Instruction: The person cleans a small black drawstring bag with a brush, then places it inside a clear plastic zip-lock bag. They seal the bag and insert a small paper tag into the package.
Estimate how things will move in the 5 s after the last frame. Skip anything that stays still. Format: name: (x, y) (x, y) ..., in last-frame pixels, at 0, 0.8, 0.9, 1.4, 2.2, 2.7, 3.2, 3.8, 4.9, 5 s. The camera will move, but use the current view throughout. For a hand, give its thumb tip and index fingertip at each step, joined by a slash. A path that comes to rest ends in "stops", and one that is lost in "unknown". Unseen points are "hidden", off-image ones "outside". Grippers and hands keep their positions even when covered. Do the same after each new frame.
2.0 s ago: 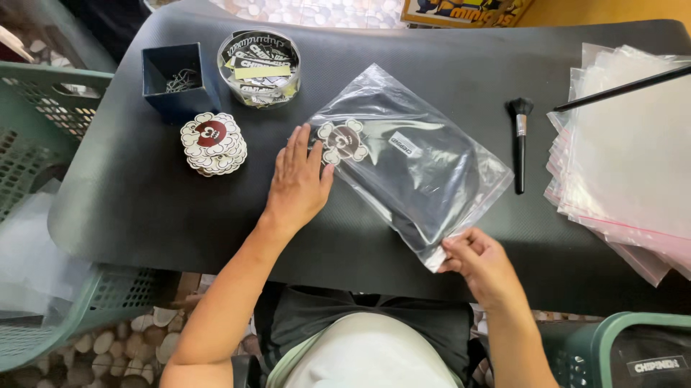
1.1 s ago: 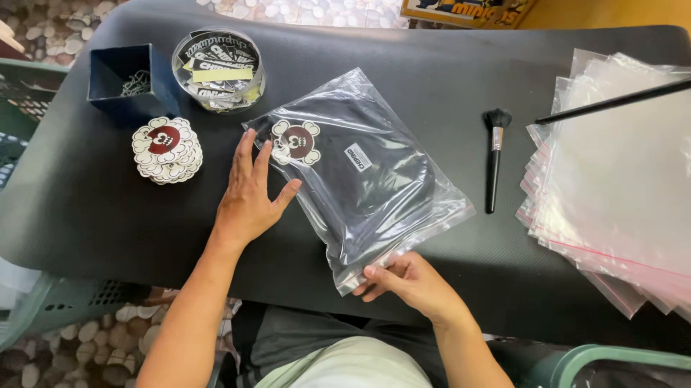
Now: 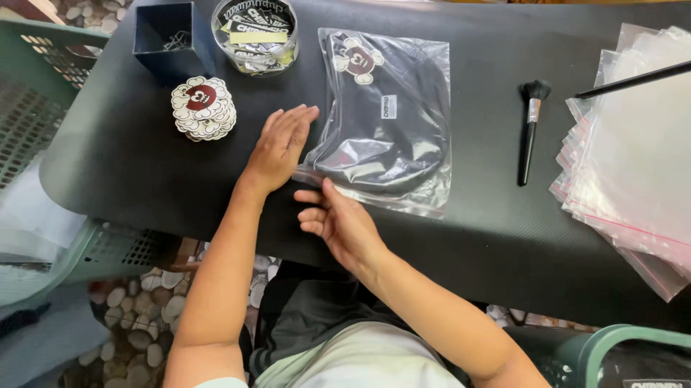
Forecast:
clear zip-lock bag with black pouch: (383, 121) (392, 102) (392, 102) (387, 100) (384, 95) (378, 92) (372, 93) (368, 91) (365, 81) (364, 80)
left hand: (306, 125)/(319, 112) (315, 151)/(304, 143) (319, 158)/(308, 146) (335, 177)/(318, 150) (349, 167)/(346, 171) (344, 177)/(346, 174) (331, 170)/(324, 150) (319, 161)/(319, 161) (315, 164)/(315, 156) (315, 161)/(316, 155)
right hand: (328, 179)/(302, 190) (366, 191)/(369, 172) (371, 183)/(374, 172) (373, 176)/(373, 174) (364, 165)/(368, 167) (364, 161)/(364, 161) (359, 170)/(359, 167) (341, 125)/(343, 118) (272, 31)/(274, 45) (269, 25)/(273, 39)

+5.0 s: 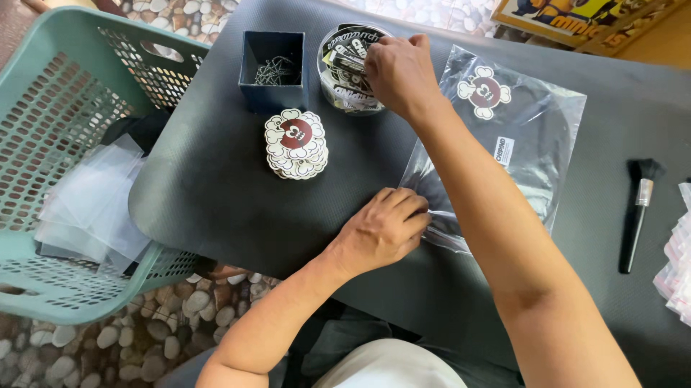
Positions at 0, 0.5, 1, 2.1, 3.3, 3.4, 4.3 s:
clear zip-lock bag with black pouch: (496, 152) (494, 163) (511, 163) (504, 163) stops
small rectangular paper tag with yellow back: (350, 63) (471, 129) (464, 250) (496, 212) (502, 201) stops
left hand: (420, 224)/(424, 219) (428, 222)/(430, 220) (457, 204)/(448, 207) (444, 223)/(442, 221) (409, 232)/(417, 226) (425, 241)/(437, 235) (446, 238)/(442, 243)
right hand: (375, 62)/(376, 75) (484, 149)/(474, 142) (471, 272)/(464, 247) (475, 230)/(494, 217) (505, 262)/(495, 256) (504, 262)/(494, 255) (489, 262)/(484, 257)

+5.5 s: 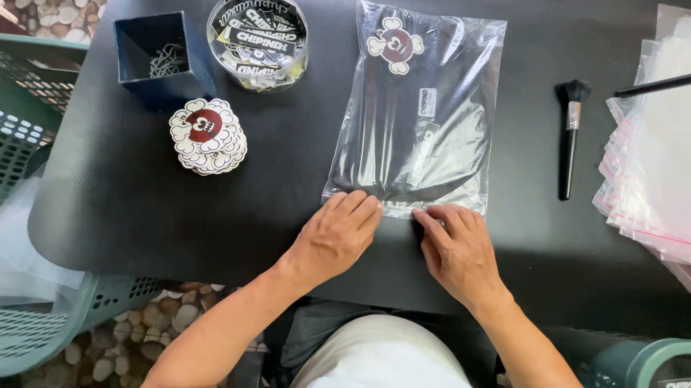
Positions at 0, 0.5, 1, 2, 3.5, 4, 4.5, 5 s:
left hand: (377, 222)/(375, 214) (382, 225)/(378, 210) (394, 231)/(388, 210) (399, 237)/(387, 211) (327, 191)/(323, 172) (326, 194)/(325, 186) (329, 202)/(329, 197) (332, 203)/(334, 205)
right hand: (430, 230)/(416, 212) (424, 229)/(404, 208) (424, 230)/(403, 208) (417, 233)/(403, 213) (388, 224)/(368, 203) (384, 224)/(365, 204) stops

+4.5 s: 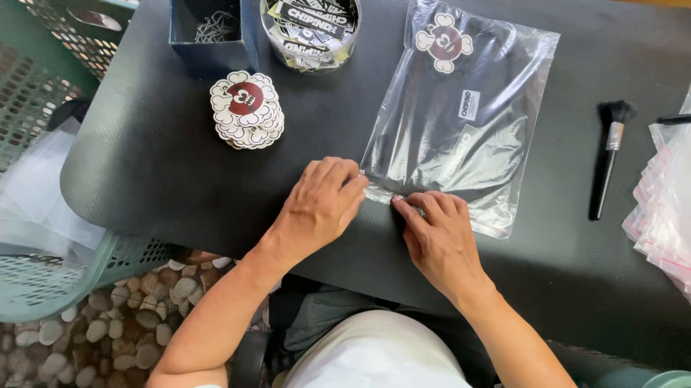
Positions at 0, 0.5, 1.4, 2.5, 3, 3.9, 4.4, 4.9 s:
left hand: (364, 191)/(364, 185) (367, 192)/(368, 195) (379, 215)/(375, 194) (390, 220)/(384, 195) (393, 222)/(385, 193) (392, 214)/(390, 195) stops
right hand: (410, 220)/(396, 201) (410, 221)/(393, 201) (411, 222)/(393, 202) (409, 223)/(396, 201) (422, 232)/(407, 205) (453, 232)/(458, 213) (497, 243)/(519, 214) (497, 227)/(502, 218)

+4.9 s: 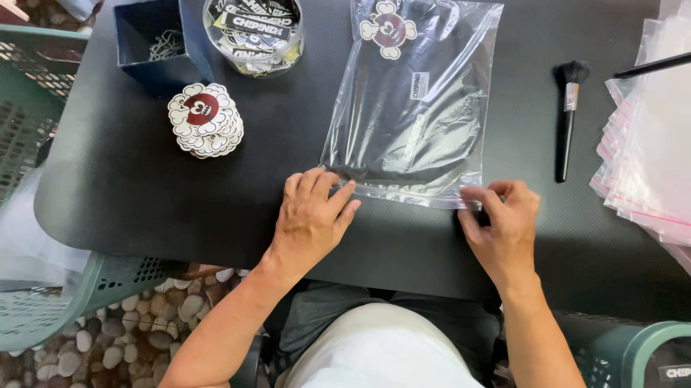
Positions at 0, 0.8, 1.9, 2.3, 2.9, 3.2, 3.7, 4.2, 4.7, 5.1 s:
clear zip-lock bag with black pouch: (411, 99) (415, 100) (416, 102) (418, 102) (420, 104) (420, 104) (419, 104) (419, 105) (417, 106) (412, 113)
left hand: (357, 201)/(352, 186) (395, 193)/(391, 192) (385, 190)/(385, 190) (390, 189)/(387, 194) (372, 188)/(371, 192) (377, 191)/(375, 191) (365, 192)/(367, 190) (360, 189)/(361, 190) (345, 189)/(345, 192) (338, 193)/(341, 197)
right hand: (465, 202)/(466, 193) (476, 198)/(475, 190) (415, 192)/(414, 191) (408, 194)/(409, 189) (409, 192)/(408, 186) (400, 190)/(399, 191) (398, 192)/(399, 194) (403, 193)/(397, 192) (407, 196)/(399, 193) (414, 202)/(412, 199)

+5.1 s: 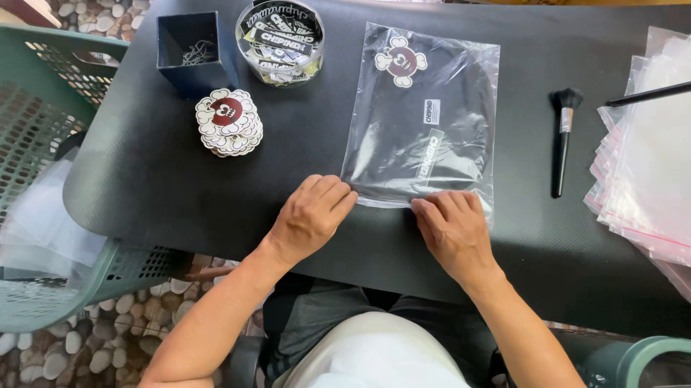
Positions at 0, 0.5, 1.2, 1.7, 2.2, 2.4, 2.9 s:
clear zip-lock bag with black pouch: (422, 124) (428, 170) (417, 195) (412, 184) (405, 177) stops
small rectangular paper tag with yellow back: (430, 156) (406, 207) (389, 208) (372, 192) (368, 180) stops
black makeup brush: (563, 140) (563, 140) (563, 140) (563, 140) (564, 135) (560, 137) (395, 175)
left hand: (349, 193)/(352, 198) (326, 186)/(327, 183) (323, 158)/(314, 145) (329, 102)/(323, 85) (322, 108)/(311, 91) (318, 108)/(315, 86) (315, 109)/(323, 101)
right hand: (420, 207)/(418, 203) (376, 251)/(379, 251) (415, 156)/(413, 110) (428, 142)/(437, 125) (544, 148)/(575, 132) (558, 158)/(569, 147) (423, 211)/(413, 177)

